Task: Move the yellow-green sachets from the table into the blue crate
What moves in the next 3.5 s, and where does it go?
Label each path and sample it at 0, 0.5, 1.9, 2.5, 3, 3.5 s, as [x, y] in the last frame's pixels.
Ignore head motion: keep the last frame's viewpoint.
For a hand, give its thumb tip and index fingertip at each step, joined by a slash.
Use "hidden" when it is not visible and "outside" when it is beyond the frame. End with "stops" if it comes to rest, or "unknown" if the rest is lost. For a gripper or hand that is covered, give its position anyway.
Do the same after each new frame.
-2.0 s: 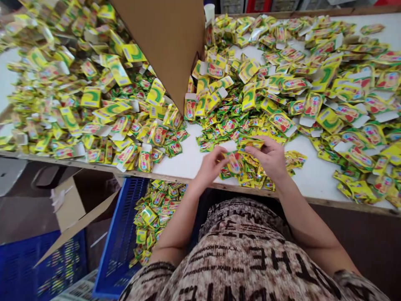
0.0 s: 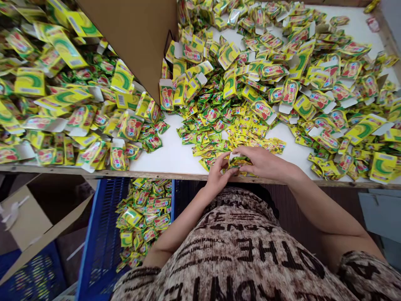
left hand: [237, 170]/[233, 155] [240, 171]/[239, 163] [234, 161]/[234, 159] [228, 167]/[229, 161] [150, 211]/[138, 219] [220, 158]/[220, 157]
right hand: [240, 167]/[233, 160] [237, 174]/[234, 172] [238, 162]/[237, 159] [243, 162]/[239, 160] [218, 150]/[221, 143] [226, 156]/[223, 149]

